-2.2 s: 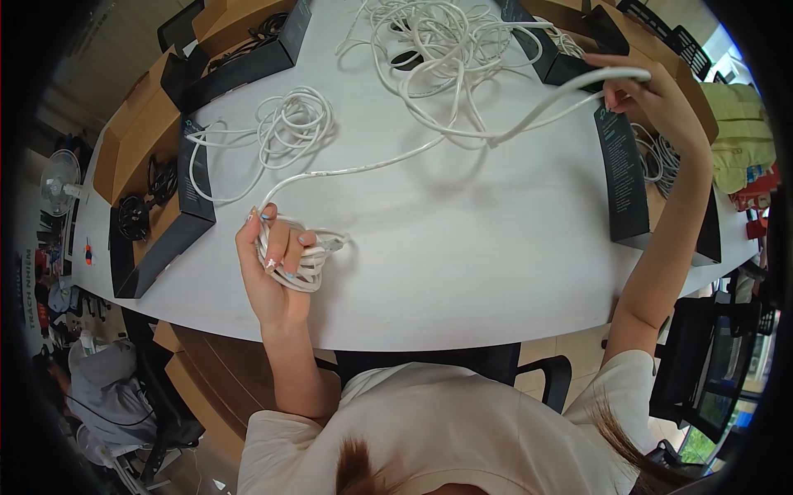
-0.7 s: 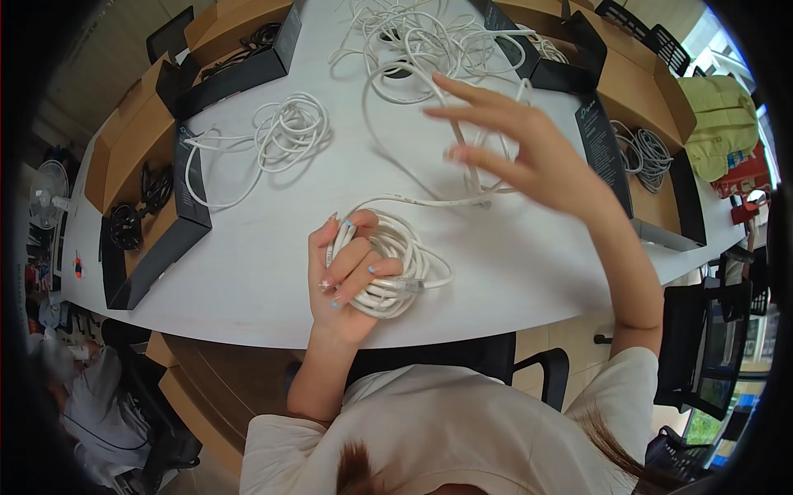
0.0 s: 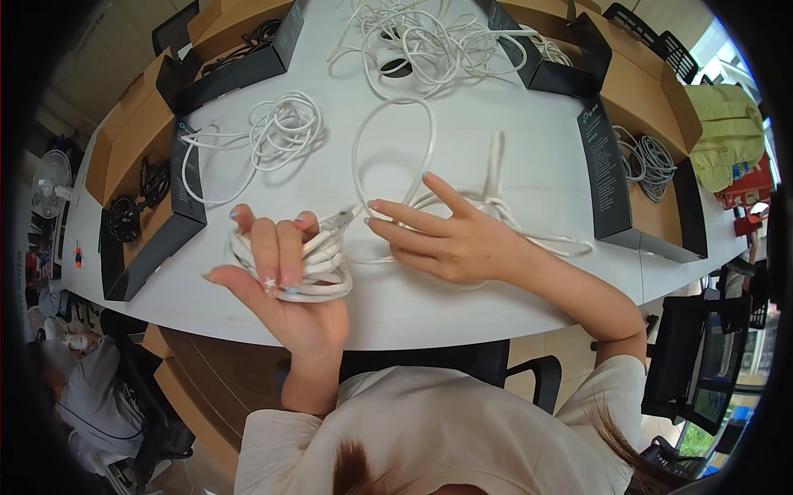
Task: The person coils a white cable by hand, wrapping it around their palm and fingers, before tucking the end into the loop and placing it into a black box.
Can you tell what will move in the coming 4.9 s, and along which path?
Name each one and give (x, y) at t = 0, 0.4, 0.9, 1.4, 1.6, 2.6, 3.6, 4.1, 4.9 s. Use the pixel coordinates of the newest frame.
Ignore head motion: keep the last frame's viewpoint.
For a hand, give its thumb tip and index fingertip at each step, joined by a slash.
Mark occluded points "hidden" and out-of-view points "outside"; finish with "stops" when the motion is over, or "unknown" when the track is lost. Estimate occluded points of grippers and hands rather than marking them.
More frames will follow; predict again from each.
coiled white network cable: (304, 260) (263, 273) (250, 258) (248, 240) (294, 233) (347, 240) (211, 229) (236, 222) (286, 199)
left hand: (199, 269)/(238, 208) (300, 214)/(249, 205) (240, 220)/(232, 209) (288, 203)/(267, 194) (366, 236)/(338, 214) (307, 202)/(323, 214) (102, 276)/(115, 273) (332, 224)/(289, 189) (344, 226)/(332, 190)
right hand: (413, 252)/(411, 247) (442, 229)/(440, 222) (445, 216)/(440, 152) (576, 51)/(571, 34) (606, 26)/(592, 18) (474, 259)/(490, 214) (371, 185)/(370, 178) (366, 215)/(372, 198) (390, 158)/(356, 110)

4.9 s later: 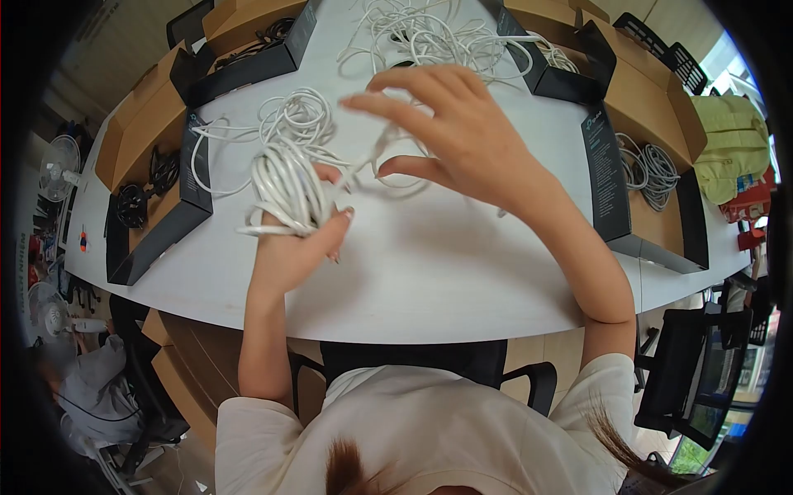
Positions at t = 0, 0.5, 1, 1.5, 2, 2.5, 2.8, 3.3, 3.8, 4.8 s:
coiled white network cable: (290, 188) (295, 214) (301, 215) (253, 225) (247, 243) (277, 232) (295, 232) (299, 228) (301, 224) (376, 297)
left hand: (344, 217)/(335, 181) (265, 170)/(282, 151) (282, 169)/(294, 160) (222, 184)/(233, 172) (220, 215)/(225, 191) (250, 206)/(257, 181) (274, 208)/(280, 182) (300, 201)/(306, 181) (307, 201)/(311, 182) (288, 301)/(322, 290)
right hand: (391, 153)/(359, 104) (434, 191)/(408, 105) (460, 111)/(435, 78) (521, 88)/(522, 107) (759, 155)/(750, 151) (759, 186)/(749, 182) (676, 138)/(664, 137) (537, 134)/(546, 143) (502, 336)/(531, 279) (432, 179)/(414, 183)

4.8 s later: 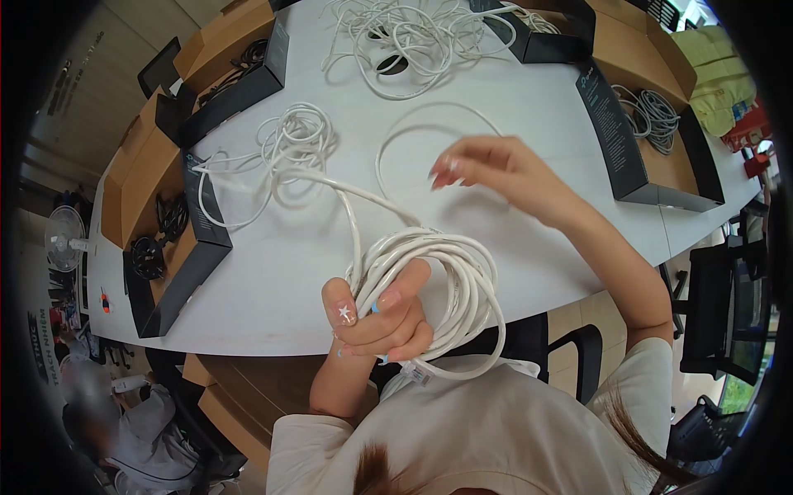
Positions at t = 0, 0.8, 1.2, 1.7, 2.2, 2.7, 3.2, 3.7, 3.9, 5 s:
coiled white network cable: (428, 297) (277, 267) (163, 329) (139, 397) (141, 355) (273, 412) (189, 317) (256, 239) (255, 224) (310, 268)
left hand: (338, 320)/(373, 302) (207, 329)/(193, 296) (135, 368)/(122, 350) (130, 344)/(128, 337) (185, 325)/(168, 321) (246, 452)/(267, 406) (145, 344)/(134, 301) (344, 254)/(290, 200) (301, 230)/(296, 207) (214, 404)/(273, 380)
right hand: (453, 167)/(435, 175) (499, 125)/(511, 142) (554, 102)/(564, 118) (551, 87)/(559, 105) (583, 44)/(573, 67) (545, 12)/(540, 28) (482, 161)/(496, 149) (465, 209)/(486, 192) (465, 191)/(467, 176) (408, 84)/(421, 76)

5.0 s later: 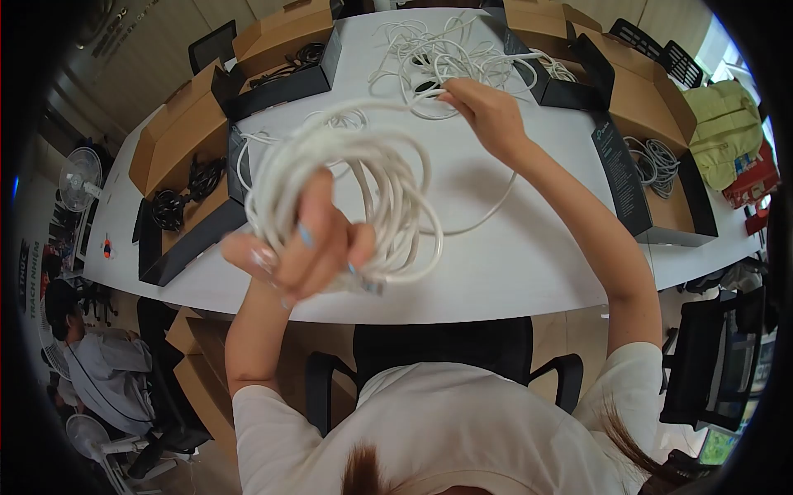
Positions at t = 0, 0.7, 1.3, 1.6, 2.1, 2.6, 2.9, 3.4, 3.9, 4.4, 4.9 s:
coiled white network cable: (347, 204) (324, 130) (380, 177) (438, 194) (383, 144) (427, 162) (459, 163) (418, 85) (427, 103) (449, 121) (440, 189)
left hand: (244, 267)/(326, 221) (399, 126)/(353, 60) (415, 257)/(425, 184) (475, 249)/(467, 244) (446, 168)/(427, 195) (460, 206)/(450, 201) (431, 208)/(434, 199) (356, 91)/(361, 88) (365, 136)/(371, 129) (375, 192)/(425, 144) (440, 222)/(444, 147)
right hand: (442, 100)/(452, 96) (423, 211)/(402, 194) (553, 191)/(525, 214) (592, 154)/(542, 102) (581, 242)/(591, 181) (565, 104)/(554, 92) (470, 124)/(452, 133) (484, 70)/(440, 110) (451, 127)/(421, 130) (477, 127)/(465, 128) (467, 196)/(468, 174)

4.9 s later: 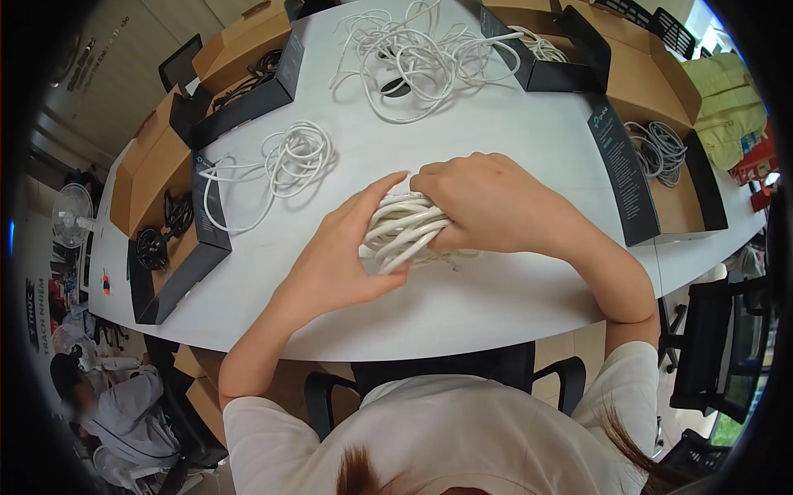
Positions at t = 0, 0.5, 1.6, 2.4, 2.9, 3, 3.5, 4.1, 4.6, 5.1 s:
coiled white network cable: (403, 229) (351, 197) (370, 198) (368, 196) (340, 198) (339, 197) (348, 195) (351, 197) (367, 197) (374, 215)
left hand: (406, 268)/(404, 177) (331, 194)/(337, 178) (347, 201)/(350, 184) (358, 227)/(336, 184) (346, 230)/(300, 193) (344, 224)/(301, 190) (350, 226)/(314, 182) (353, 238)/(318, 187) (362, 225)/(343, 183) (367, 215)/(363, 193)
right hand: (436, 235)/(437, 205) (435, 154)/(429, 155) (433, 99)/(435, 126) (406, 144)/(401, 134) (398, 184)/(400, 156) (397, 186)/(400, 160) (406, 178)/(404, 161) (418, 185)/(405, 161) (425, 150)/(412, 140) (409, 158)/(409, 162)

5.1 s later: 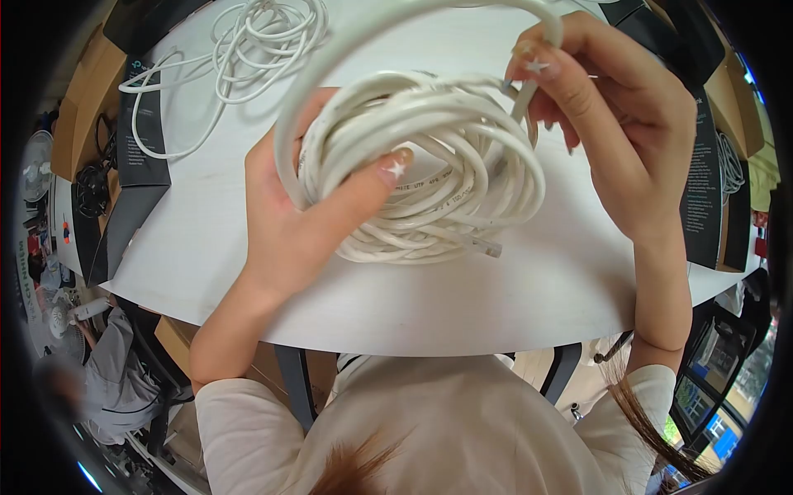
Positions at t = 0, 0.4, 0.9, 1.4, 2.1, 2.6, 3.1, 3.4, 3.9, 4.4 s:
coiled white network cable: (415, 165) (402, 148) (413, 145) (431, 181) (387, 110) (332, 78) (328, 84) (350, 87) (468, 184) (498, 177)
left hand: (399, 160)/(388, 107) (348, 128)/(363, 102) (349, 123)/(365, 104) (360, 121)/(397, 135) (306, 84)/(343, 82) (280, 82)/(304, 74) (274, 81)/(298, 75) (289, 86)/(322, 76) (416, 184)/(422, 120) (432, 198)/(415, 88)
right hand: (531, 63)/(518, 70) (520, 120)/(513, 122) (517, 71)/(515, 73) (528, 74)/(531, 77) (499, 65)/(471, 51) (466, 127)/(451, 87) (447, 183)/(455, 132) (502, 148)/outside (522, 169)/(463, 101) (554, 143)/(494, 47)

